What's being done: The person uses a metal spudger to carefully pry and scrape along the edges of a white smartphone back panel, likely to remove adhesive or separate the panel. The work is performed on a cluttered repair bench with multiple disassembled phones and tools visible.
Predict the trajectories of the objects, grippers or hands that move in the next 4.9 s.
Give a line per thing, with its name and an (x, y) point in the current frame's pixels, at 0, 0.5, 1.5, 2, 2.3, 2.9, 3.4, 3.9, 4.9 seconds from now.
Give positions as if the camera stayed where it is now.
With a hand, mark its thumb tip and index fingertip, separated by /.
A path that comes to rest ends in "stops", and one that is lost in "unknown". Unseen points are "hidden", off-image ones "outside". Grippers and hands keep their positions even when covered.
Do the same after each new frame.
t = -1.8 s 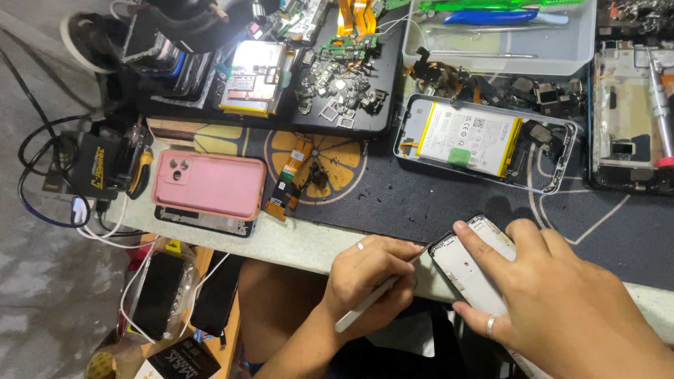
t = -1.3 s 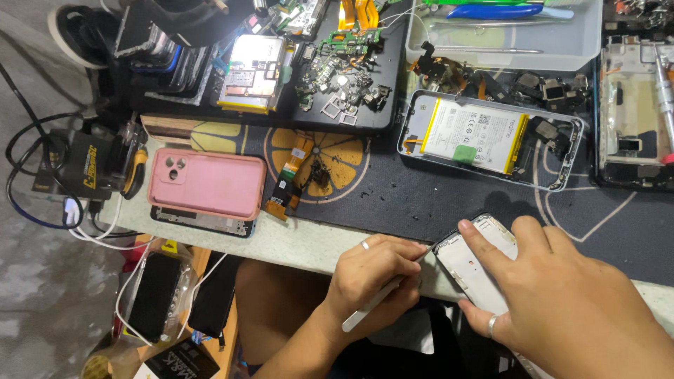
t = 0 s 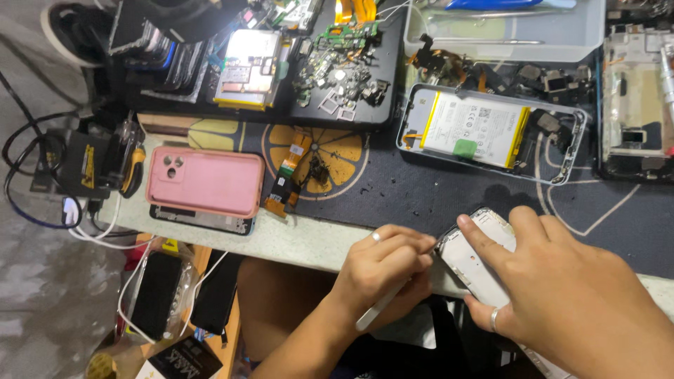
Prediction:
flat metal tweezer-like pry tool: (398, 286) (395, 293) (384, 281) (387, 282) (388, 283) (387, 283) (394, 285) stops

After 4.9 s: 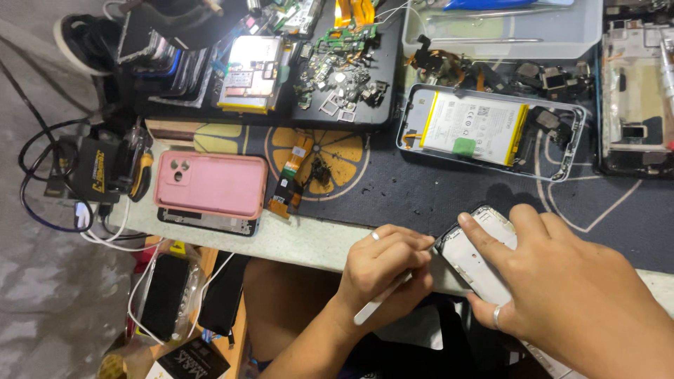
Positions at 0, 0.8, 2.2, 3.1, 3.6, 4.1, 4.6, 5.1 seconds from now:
flat metal tweezer-like pry tool: (397, 283) (397, 281) (421, 240) (399, 251) (415, 267) (410, 265) (412, 259) (416, 244)
left hand: (430, 270)/(420, 259) (431, 258)/(426, 249) (447, 228)/(436, 230) (410, 253)/(420, 239) (445, 267)/(442, 239) (438, 268)/(439, 247) (435, 261)/(434, 247) (440, 247)/(442, 226)

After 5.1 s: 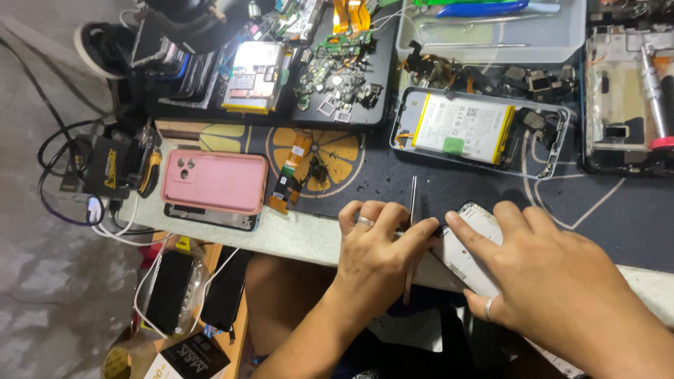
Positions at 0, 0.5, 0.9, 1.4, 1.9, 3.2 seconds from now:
flat metal tweezer-like pry tool: (410, 240) (418, 224) (363, 246) (419, 234) (382, 260) (383, 271)
left hand: (433, 243)/(434, 222) (436, 221)/(428, 222) (379, 230)/(374, 207) (440, 226)/(434, 224) (407, 250)/(415, 224) (413, 256)/(408, 246)

